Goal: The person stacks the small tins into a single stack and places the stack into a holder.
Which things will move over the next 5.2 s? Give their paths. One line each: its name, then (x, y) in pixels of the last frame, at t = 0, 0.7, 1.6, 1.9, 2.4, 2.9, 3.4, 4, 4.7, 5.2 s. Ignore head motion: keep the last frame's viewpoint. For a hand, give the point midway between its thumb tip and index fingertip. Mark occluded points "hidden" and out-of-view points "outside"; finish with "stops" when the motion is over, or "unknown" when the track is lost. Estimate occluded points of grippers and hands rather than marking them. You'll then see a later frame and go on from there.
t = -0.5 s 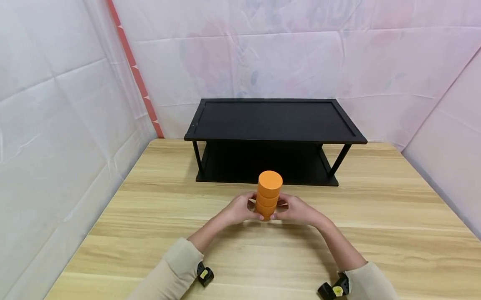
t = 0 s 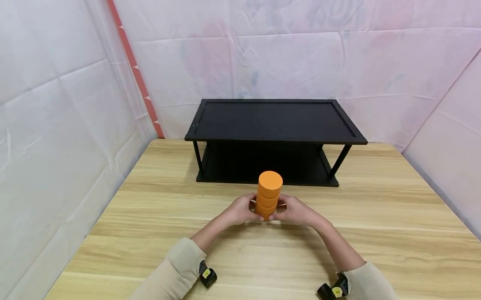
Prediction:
stack of orange tins: (268, 195) (268, 196) (270, 191) (270, 188) (270, 181) (271, 178) (272, 175) (273, 172) (273, 168) hidden
left hand: (269, 210) (268, 211) (270, 207) (270, 205) (270, 199) (270, 196) (271, 193) (273, 190) (272, 185) unknown
right hand: (273, 212) (273, 212) (273, 211) (275, 208) (274, 199) (275, 196) (277, 195) (278, 192) (279, 188) unknown

